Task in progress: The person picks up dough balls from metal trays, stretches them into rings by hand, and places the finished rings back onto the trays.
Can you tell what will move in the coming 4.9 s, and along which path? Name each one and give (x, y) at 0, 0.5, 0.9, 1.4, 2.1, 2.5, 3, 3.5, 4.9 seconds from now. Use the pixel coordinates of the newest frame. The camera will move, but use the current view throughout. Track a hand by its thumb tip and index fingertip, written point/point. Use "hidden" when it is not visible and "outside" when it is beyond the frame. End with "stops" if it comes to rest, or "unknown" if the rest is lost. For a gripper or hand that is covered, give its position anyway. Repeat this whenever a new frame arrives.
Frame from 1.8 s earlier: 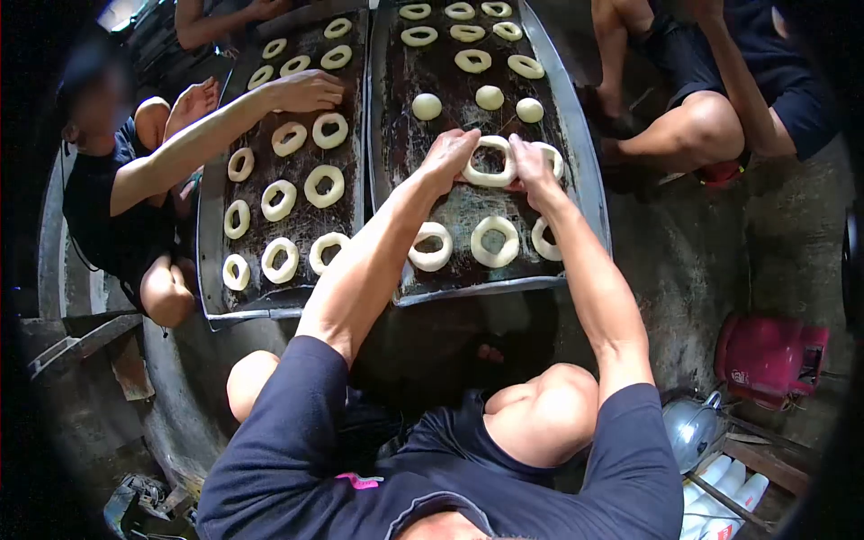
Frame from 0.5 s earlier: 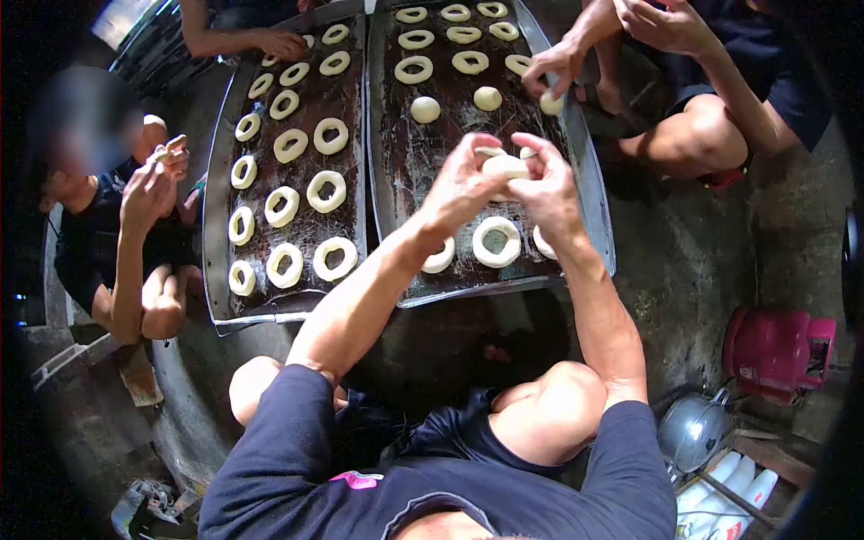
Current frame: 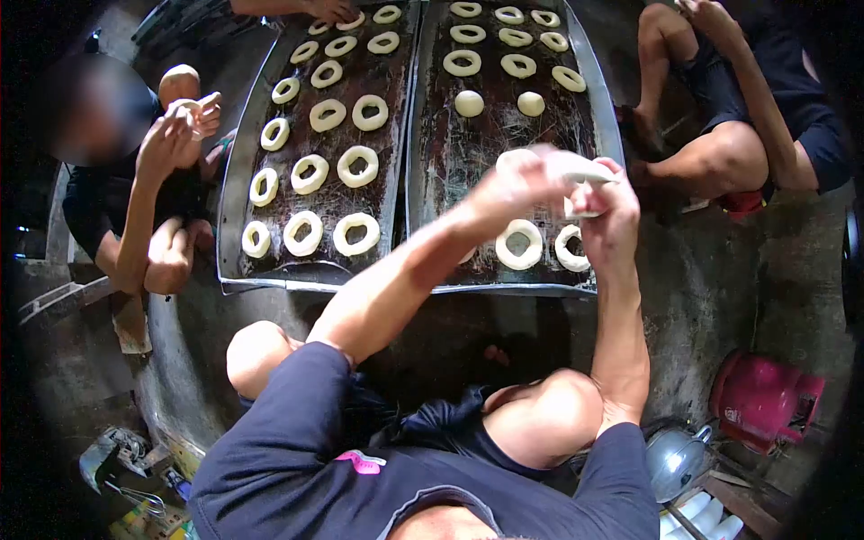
pale dough piece: (581, 178) (569, 185) (477, 156) (463, 168) stops
pale dough piece: (531, 104) (531, 104) (531, 104) (530, 102) (495, 160) (562, 208) (562, 204) (472, 116) (408, 109)
left hand: (566, 183)/(571, 180) (546, 199)/(553, 187) (459, 140)/(458, 146) (414, 131)/(401, 113) (496, 174)/(496, 135) (539, 206)/(551, 190) (545, 202)/(550, 204) (434, 130)/(433, 122) (303, 231)/(307, 210)
right hand: (587, 180)/(588, 162) (595, 164)/(585, 164) (496, 133)/(495, 144) (487, 97)/(496, 103) (502, 166)/(508, 135) (572, 191)/(573, 169) (591, 186)/(571, 190) (472, 97)/(481, 107) (317, 239)/(331, 205)

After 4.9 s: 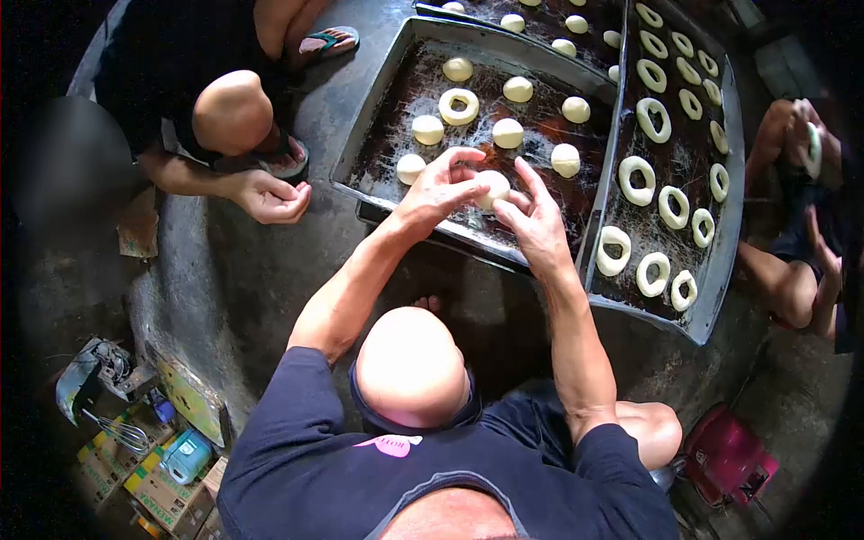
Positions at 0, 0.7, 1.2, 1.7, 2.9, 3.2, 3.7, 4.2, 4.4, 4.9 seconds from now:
pale dough piece: (490, 189) (490, 197) (470, 198) (478, 193) hidden hidden (475, 191) stops
pale dough piece: (508, 132) (508, 132) (508, 132) (508, 132) (502, 169) (505, 182) (484, 176) (512, 136) (506, 139) (502, 140)
pale dough piece: (428, 130) (428, 130) (428, 130) (428, 130) (428, 130) (428, 130) (428, 130) (428, 130) (428, 130) (443, 154)
left hand: (487, 187)/(484, 158) (466, 201)/(474, 176) (448, 169)/(451, 171) (467, 163)/(468, 167) (498, 184)/(494, 143) (465, 179)/(476, 150) (475, 174)/(486, 163) (492, 112)/(497, 119) (496, 113)/(494, 114) (444, 142)/(436, 138)
right hand: (499, 202)/(517, 165) (504, 171)/(504, 153) (493, 214)/(492, 217) (504, 175)/(497, 177) (500, 160)/(515, 133) (511, 172)/(513, 161) (510, 187)/(501, 189) (539, 109)/(532, 128) (528, 111)/(528, 129) (484, 150)/(485, 138)

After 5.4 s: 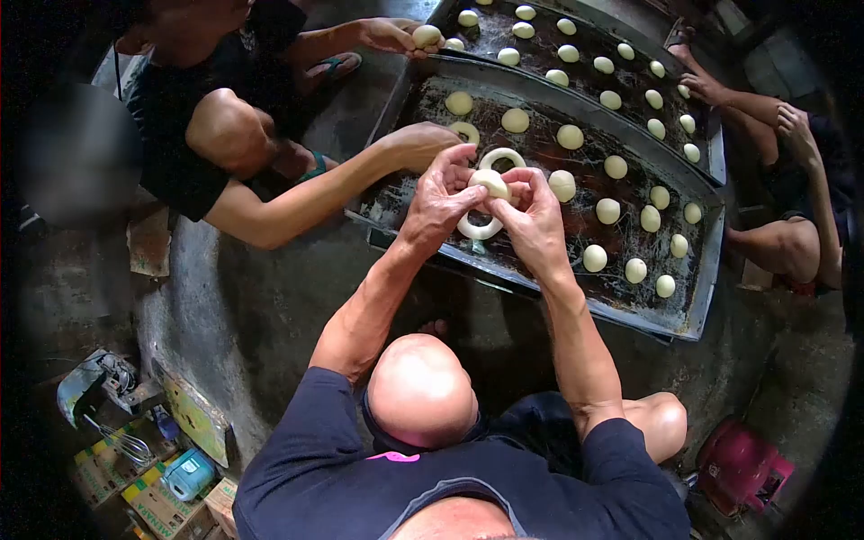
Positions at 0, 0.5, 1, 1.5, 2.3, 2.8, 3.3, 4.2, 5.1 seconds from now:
pale dough piece: (487, 185) (525, 218) (519, 220) (413, 195) (402, 202) stops
pale dough piece: (537, 238) (537, 238) (537, 238) (537, 238) (537, 238) (537, 238) (515, 237) (525, 166) (538, 244)
left hand: (487, 191)/(482, 158) (502, 205)/(507, 196) (489, 212)/(493, 206) (400, 172)/(403, 184) (447, 194)/(452, 195) (464, 202)/(462, 204) (516, 232)/(516, 223) (527, 151)/(533, 159) (529, 228)/(526, 232)
right hand: (490, 200)/(500, 178) (537, 193)/(533, 175) (532, 193)/(526, 204) (430, 168)/(427, 185) (499, 228)/(498, 219) (487, 223)/(490, 208) (519, 233)/(532, 230) (567, 145)/(559, 152) (566, 226)/(554, 237)

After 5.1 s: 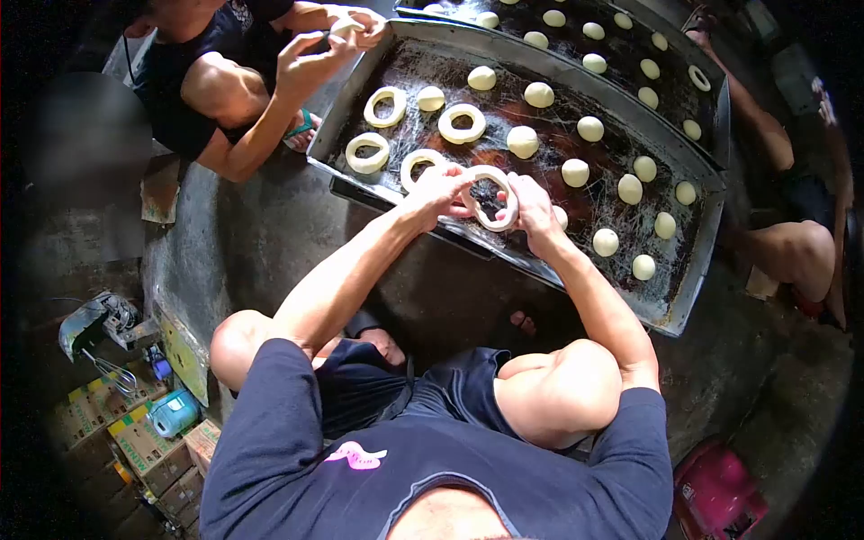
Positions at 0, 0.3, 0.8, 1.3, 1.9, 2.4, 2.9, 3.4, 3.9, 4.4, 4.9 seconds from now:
pale dough piece: (558, 217) (558, 217) (547, 225) (587, 230) (599, 239) (600, 229) (559, 229) stops
pale dough piece: (644, 267) (644, 267) (644, 267) (644, 267) (644, 267) (644, 267) (644, 267) (632, 265) (606, 254) (607, 243) (663, 293)
left hand: (474, 177)/(473, 182) (468, 192)/(467, 175) (531, 205)/(531, 194) (589, 249)/(590, 214) (617, 211)/(610, 223) (598, 196)/(590, 205) (550, 199)/(541, 195) (591, 230)/(594, 221) (609, 273)/(617, 234) (621, 239)/(619, 238) (670, 271)/(665, 276)
right hand: (513, 177)/(503, 190) (512, 187)/(517, 173) (550, 222)/(564, 220) (599, 224)/(607, 206) (627, 223)/(617, 225) (635, 244)/(628, 248) (588, 215)/(582, 217) (632, 270)/(645, 269) (621, 247)/(634, 219) (639, 253)/(633, 252) (691, 292)/(678, 299)

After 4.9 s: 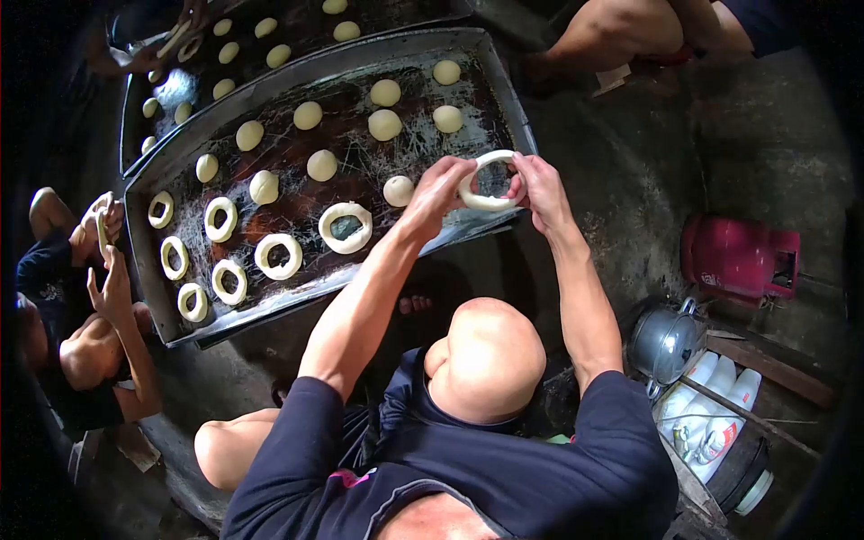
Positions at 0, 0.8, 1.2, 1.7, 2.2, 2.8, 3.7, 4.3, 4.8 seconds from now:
pale dough piece: (398, 190) (342, 195) (309, 199) (315, 216) (372, 244) (373, 244) (369, 242) (349, 212) (304, 183)
left hand: (467, 164)/(473, 169) (404, 200)/(396, 188) (295, 195)/(308, 185) (315, 215)/(311, 201) (388, 249)/(371, 229) (386, 249)/(374, 228) (388, 245)/(373, 225) (346, 207)/(340, 188) (288, 192)/(281, 165)
right hand: (515, 156)/(510, 173) (486, 194)/(479, 183) (451, 197)/(461, 165) (467, 206)/(459, 186) (416, 234)/(443, 203) (467, 211)/(461, 195) (474, 207)/(458, 197) (523, 227)/(518, 194) (556, 298)/(566, 301)

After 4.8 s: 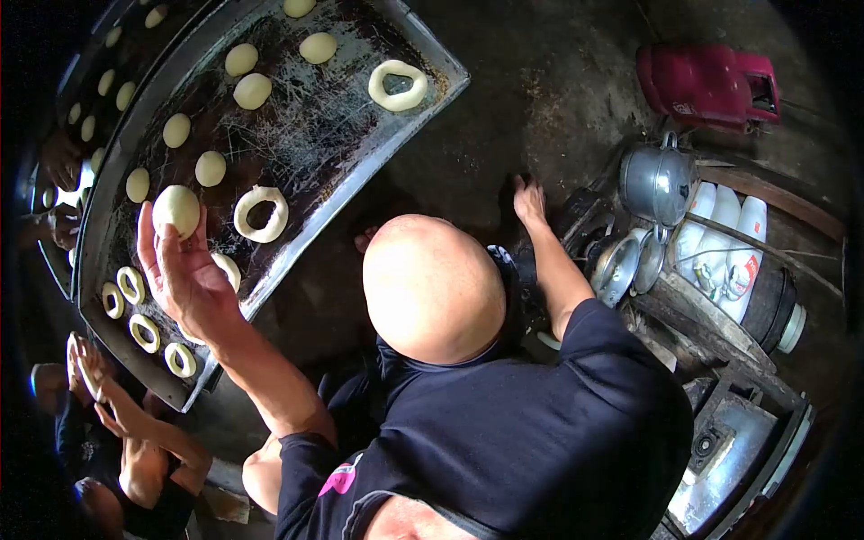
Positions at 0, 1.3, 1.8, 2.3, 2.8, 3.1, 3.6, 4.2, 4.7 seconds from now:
pale dough piece: (175, 212) (178, 209) (251, 177) (244, 188) (276, 172) (309, 138) (311, 152) (311, 152) hidden
pale dough piece: (317, 47) (317, 47) (317, 47) (317, 47) (317, 47) (317, 47) (313, 49) (271, 155) (239, 181)
left hand: (164, 233)/(152, 209) (173, 226)/(156, 200) (245, 187)/(221, 151) (232, 204)/(209, 161) (254, 185)/(257, 181) (273, 143)/(287, 142) (224, 196)/(221, 175) (261, 189)/(230, 150) (193, 204)/(203, 182)
right hand: (521, 174)/(534, 172) (530, 131)/(541, 125) (276, 169)/(262, 116) (281, 161)/(258, 150) (317, 142)/(324, 147) (318, 95)/(329, 111) (312, 42)/(325, 32) (240, 166)/(225, 129) (249, 164)/(253, 160)

